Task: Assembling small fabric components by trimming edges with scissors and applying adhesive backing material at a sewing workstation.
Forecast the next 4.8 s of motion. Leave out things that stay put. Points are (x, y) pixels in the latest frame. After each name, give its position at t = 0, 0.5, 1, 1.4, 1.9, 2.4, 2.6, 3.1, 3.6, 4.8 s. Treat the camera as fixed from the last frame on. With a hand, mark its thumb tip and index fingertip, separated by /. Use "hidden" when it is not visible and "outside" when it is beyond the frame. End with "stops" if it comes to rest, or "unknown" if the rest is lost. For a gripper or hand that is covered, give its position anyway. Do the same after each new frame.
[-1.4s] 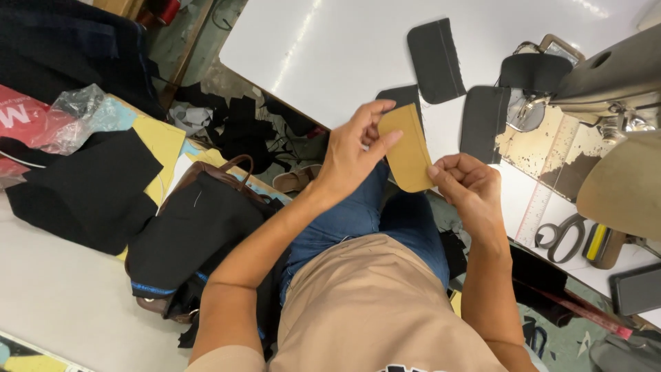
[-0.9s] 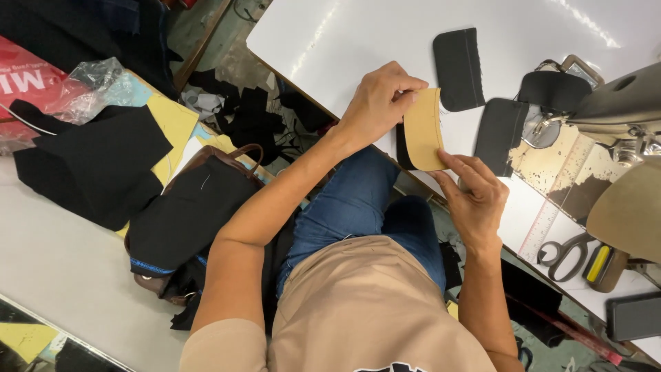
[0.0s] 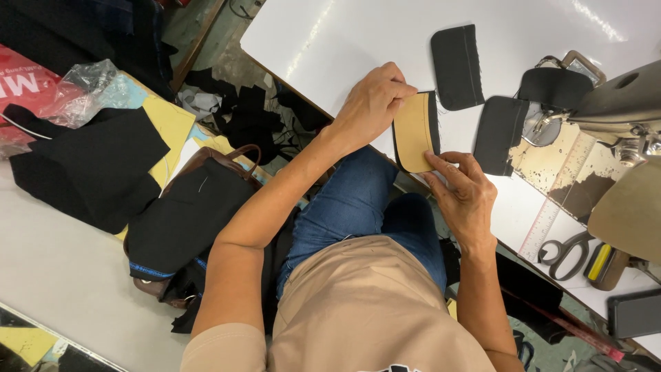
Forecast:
left hand: (399, 93)/(414, 95) (395, 95)/(411, 96) (395, 96)/(412, 97) (395, 96)/(411, 96) (397, 97)/(415, 90) (397, 101)/(412, 95) (396, 97)/(413, 92) (398, 98)/(418, 93) (420, 158)/(419, 109) (426, 160)/(427, 103)
right hand: (423, 172)/(429, 154) (421, 174)/(426, 154) (422, 173)/(425, 156) (427, 172)/(426, 156) (429, 171)/(430, 154) (427, 172)/(428, 156) (428, 171)/(427, 154) (426, 171)/(426, 155) (425, 176)/(432, 153) (449, 150)/(455, 145)

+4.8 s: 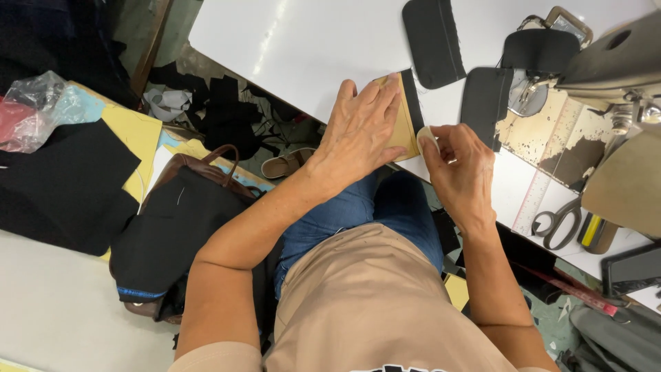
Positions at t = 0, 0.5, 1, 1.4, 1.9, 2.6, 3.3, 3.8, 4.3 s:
tan cardboard pocket template: (399, 118) (401, 118) (402, 117) (401, 117) (402, 117) (402, 117) (396, 129) (384, 118) (380, 109)
white tailor's chalk: (424, 137) (412, 69) (453, 149) (432, 146) (416, 76) (428, 135) (427, 197) hidden hidden
left hand: (404, 152)/(398, 91) (410, 151)/(376, 118) (413, 151)/(385, 94) (410, 151)/(385, 97) (411, 152)/(377, 120) (408, 150)/(389, 98) (405, 143)/(395, 99) (369, 140)/(369, 104) (378, 102)/(381, 68)
right hand: (427, 139)/(432, 133) (414, 65)/(412, 73) (452, 149)/(446, 143) (430, 145)/(427, 139) (414, 71)/(410, 68) (425, 134)/(420, 129) (397, 187)/(412, 165) (391, 170)/(404, 146) (392, 163)/(403, 142)

